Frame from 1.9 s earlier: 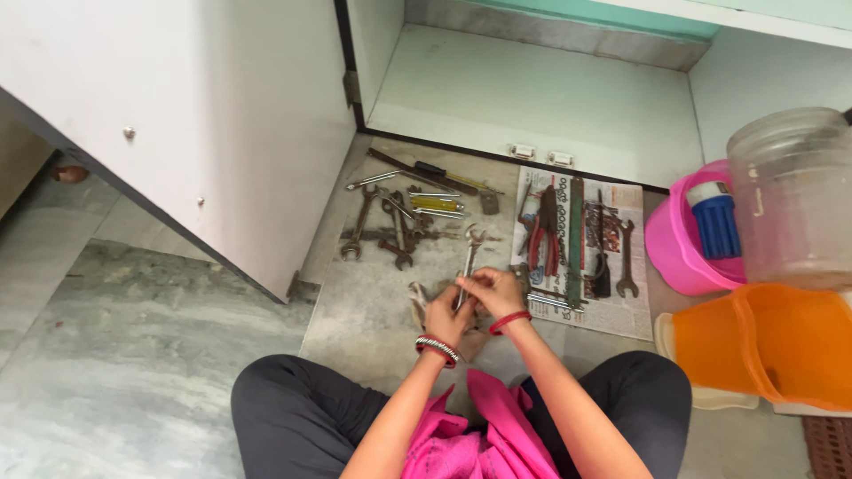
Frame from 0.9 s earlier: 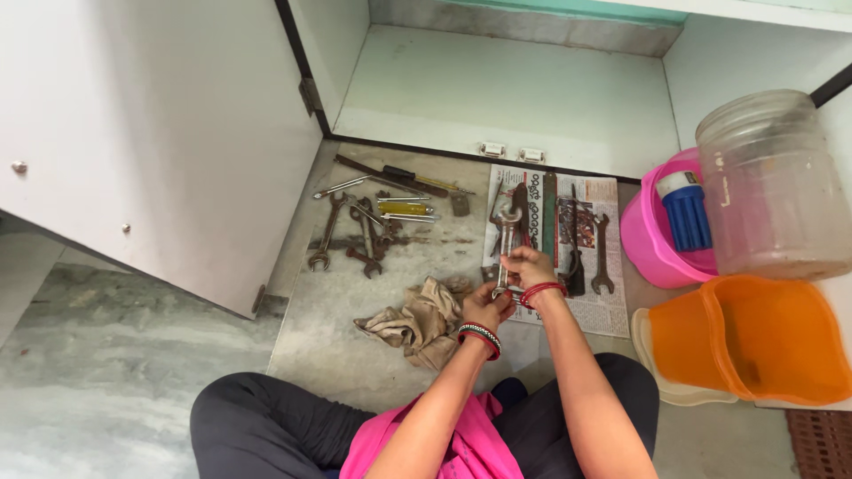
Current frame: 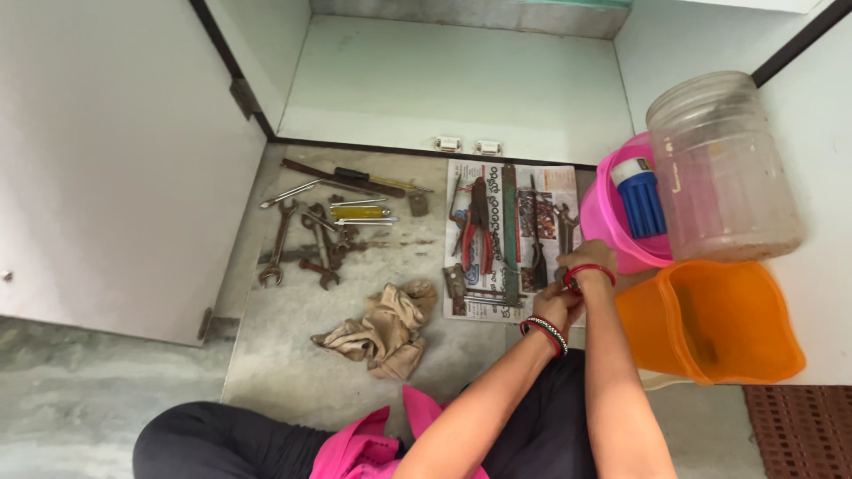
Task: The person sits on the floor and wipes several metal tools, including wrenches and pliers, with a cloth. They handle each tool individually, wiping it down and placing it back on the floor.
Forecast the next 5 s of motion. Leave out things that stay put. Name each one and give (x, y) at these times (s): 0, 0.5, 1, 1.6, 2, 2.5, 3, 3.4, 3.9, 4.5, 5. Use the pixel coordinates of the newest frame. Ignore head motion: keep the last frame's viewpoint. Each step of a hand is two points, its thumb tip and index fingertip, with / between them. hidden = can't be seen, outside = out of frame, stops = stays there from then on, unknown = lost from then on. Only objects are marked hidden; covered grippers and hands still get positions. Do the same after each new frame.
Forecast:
shiny silver wrench: (570, 246) (574, 236) (573, 228) (567, 230) (553, 259) stops
dirty beige cloth: (383, 331) (383, 331) (383, 331) (383, 331) (383, 331) (383, 331) (383, 331) (383, 331) (383, 331) (401, 332) (385, 347)
short rusty metal chisel: (314, 267) (314, 267) (314, 267) (314, 267) (314, 267) (314, 267) (314, 267) (336, 270) (316, 317) (360, 340) (359, 345)
left hand: (576, 296)/(575, 282) (575, 295)/(580, 277) (571, 291)/(577, 278) (570, 278)/(573, 263) (493, 260)/(504, 256) (342, 305)/(352, 295) (311, 317)/(326, 304) (325, 314)/(336, 304) (329, 318)/(338, 308) (377, 339)/(379, 331) (374, 347)/(369, 335)
right hand: (561, 260)/(576, 260) (567, 248)/(579, 246) (567, 244)/(578, 240) (576, 235)/(579, 231) (502, 234)/(502, 228) (388, 295)/(384, 290) (347, 276)/(349, 266) (343, 276)/(349, 272) (341, 323)/(339, 311) (426, 300)/(427, 303) (372, 331)/(376, 327)

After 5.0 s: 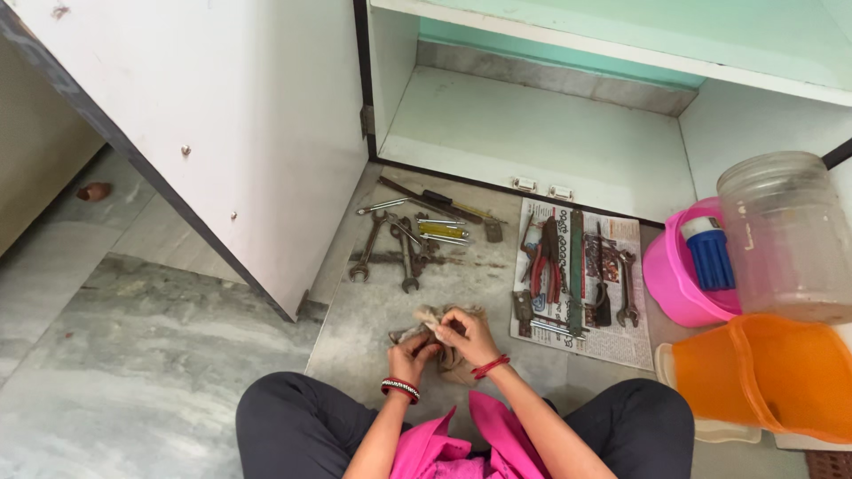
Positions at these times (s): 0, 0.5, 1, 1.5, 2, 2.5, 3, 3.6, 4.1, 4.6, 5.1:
right hand: (440, 329)/(443, 327) (452, 320)/(453, 318) (443, 333)/(440, 321) (457, 318)/(456, 319) (443, 335)/(438, 325) stops

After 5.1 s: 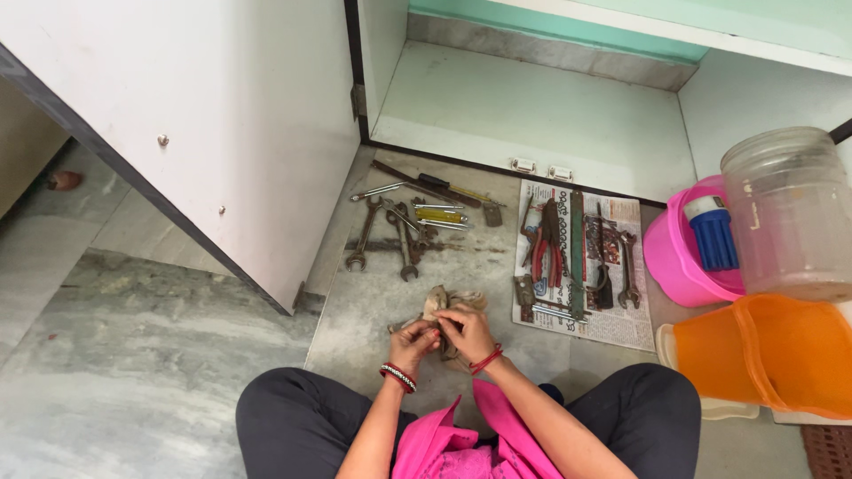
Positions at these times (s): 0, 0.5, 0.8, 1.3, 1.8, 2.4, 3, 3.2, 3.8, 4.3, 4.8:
short rusty metal chisel: (431, 329) (433, 327) (432, 329) (433, 330) (427, 331) (426, 323) (420, 313) (419, 318) (420, 326) (426, 328) (430, 326)
left hand: (434, 332)/(435, 324) (433, 335)/(435, 322) (432, 333)/(437, 324) (437, 337)/(439, 324) (437, 334)/(431, 325) (430, 330)/(429, 316) (415, 322)/(412, 317) (413, 323)/(410, 321) (428, 331)/(420, 327) (433, 333)/(423, 328) (423, 324)/(425, 327)
right hand: (442, 321)/(437, 313) (445, 316)/(441, 308) (442, 320)/(437, 313) (444, 317)/(441, 309) (437, 325)/(437, 322) (449, 320)/(444, 314) (468, 295)/(467, 289) (442, 313)/(442, 306) (440, 321)/(436, 312) (448, 310)/(448, 304) (441, 316)/(441, 309)

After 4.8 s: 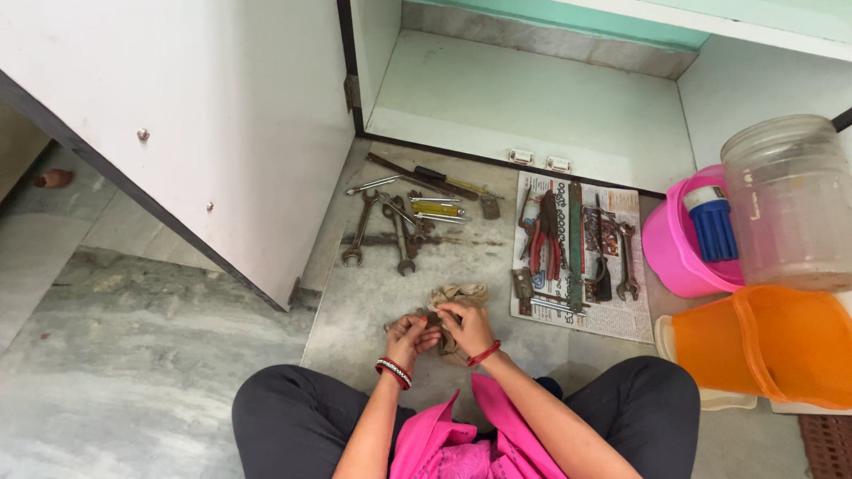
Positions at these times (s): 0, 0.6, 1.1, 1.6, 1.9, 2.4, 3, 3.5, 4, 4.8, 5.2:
right hand: (440, 312)/(441, 304) (441, 311)/(440, 303) (450, 301)/(448, 293) (434, 320)/(430, 312) (441, 310)/(438, 301) (449, 303)/(449, 300) (463, 286)/(465, 287) (440, 314)/(434, 304) (436, 321)/(431, 315) (435, 318)/(431, 311) (446, 304)/(446, 293)

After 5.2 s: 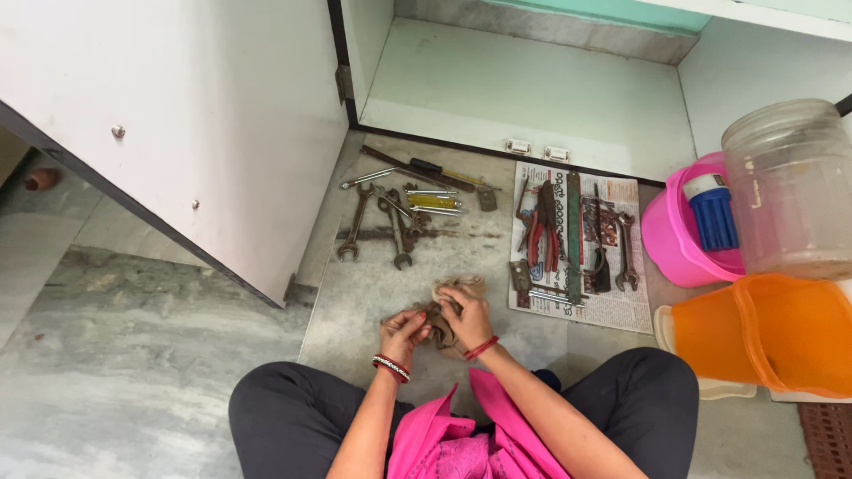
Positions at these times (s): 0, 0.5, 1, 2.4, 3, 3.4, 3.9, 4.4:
right hand: (442, 300)/(442, 288) (433, 313)/(428, 304) (446, 299)/(446, 292) (437, 312)/(433, 303) (454, 291)/(453, 287) (453, 289)/(453, 280) (439, 302)/(436, 291) (449, 295)/(445, 286)

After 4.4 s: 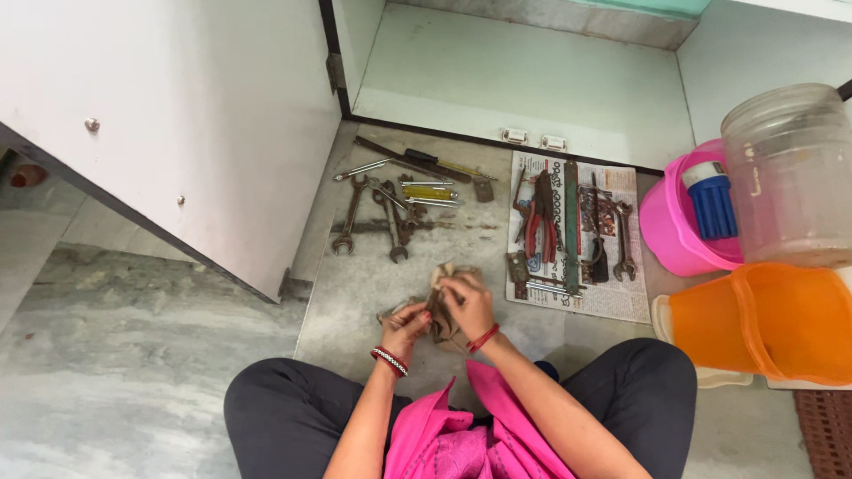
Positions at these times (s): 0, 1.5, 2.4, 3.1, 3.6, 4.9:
right hand: (445, 289)/(441, 280) (446, 288)/(448, 279) (436, 296)/(431, 286) (434, 297)/(430, 289) (452, 281)/(448, 278) (433, 302)/(425, 291)

